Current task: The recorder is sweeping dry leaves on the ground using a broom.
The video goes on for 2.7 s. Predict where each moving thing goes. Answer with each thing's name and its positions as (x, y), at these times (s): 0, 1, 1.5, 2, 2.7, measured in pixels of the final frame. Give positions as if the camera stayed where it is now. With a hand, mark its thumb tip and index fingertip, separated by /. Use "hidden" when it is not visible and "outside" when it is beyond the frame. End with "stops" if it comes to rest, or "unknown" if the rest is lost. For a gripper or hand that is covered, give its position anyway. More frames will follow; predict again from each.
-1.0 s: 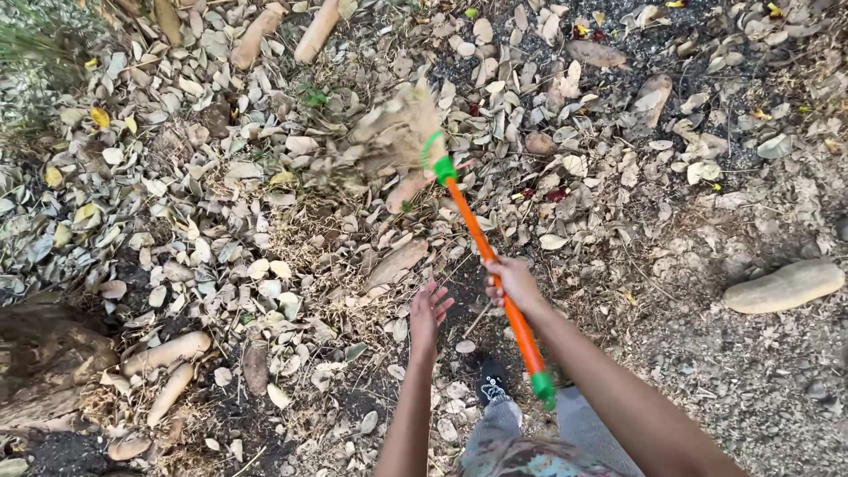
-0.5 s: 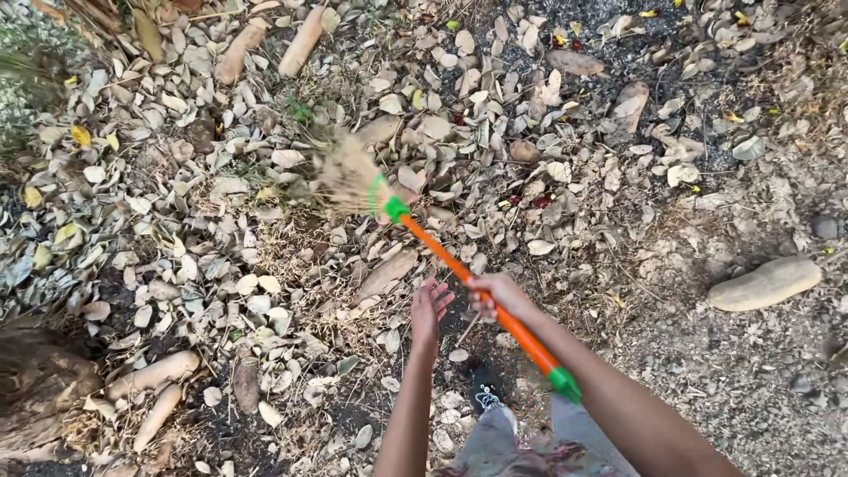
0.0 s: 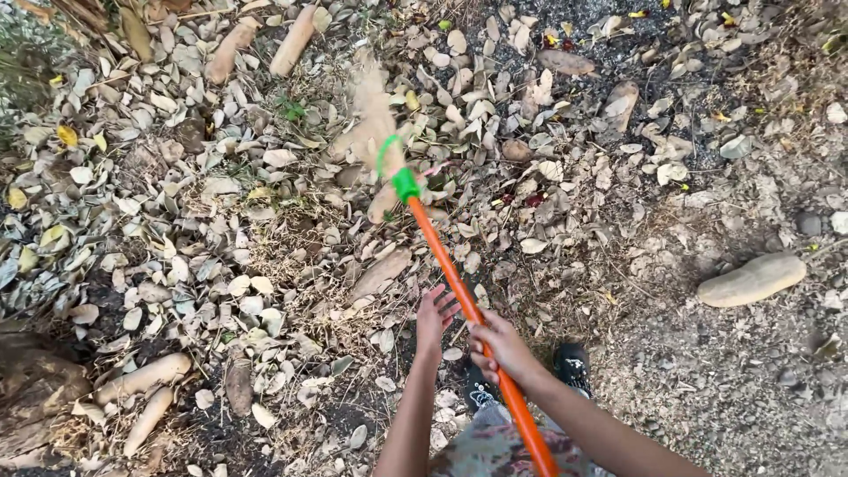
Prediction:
broom with orange and green handle: (450, 274) (461, 235) (474, 261) (536, 223) (550, 235)
left hand: (427, 293)/(444, 286) (439, 284)/(454, 278) (448, 280)/(464, 274) (442, 287)/(455, 283) (472, 285)/(484, 281)
right hand: (471, 325)/(466, 314) (476, 255)/(478, 265) (486, 297)/(482, 287) (534, 249)/(531, 253) (550, 271)/(546, 267)

